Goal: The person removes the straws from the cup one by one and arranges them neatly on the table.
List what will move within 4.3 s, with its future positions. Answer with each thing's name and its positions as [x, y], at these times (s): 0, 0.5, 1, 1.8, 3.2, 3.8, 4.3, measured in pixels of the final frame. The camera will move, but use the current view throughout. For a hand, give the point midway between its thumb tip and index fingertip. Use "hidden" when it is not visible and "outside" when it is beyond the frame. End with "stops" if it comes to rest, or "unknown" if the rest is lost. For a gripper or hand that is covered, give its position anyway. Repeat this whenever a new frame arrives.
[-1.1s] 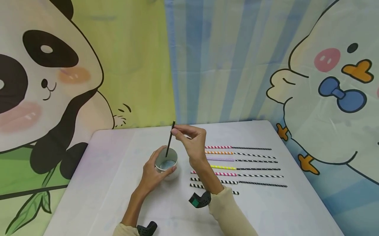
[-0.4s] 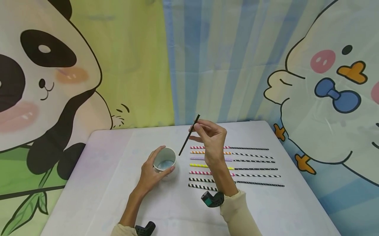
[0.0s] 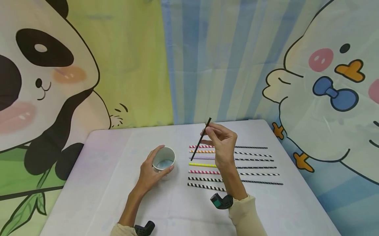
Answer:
black straw: [201, 139] [221, 147] [235, 154] [251, 167] [261, 188] [262, 192] [261, 193]
right hand: [205, 127] [223, 136] [236, 144] [244, 159] [246, 187] [246, 193] [245, 194]

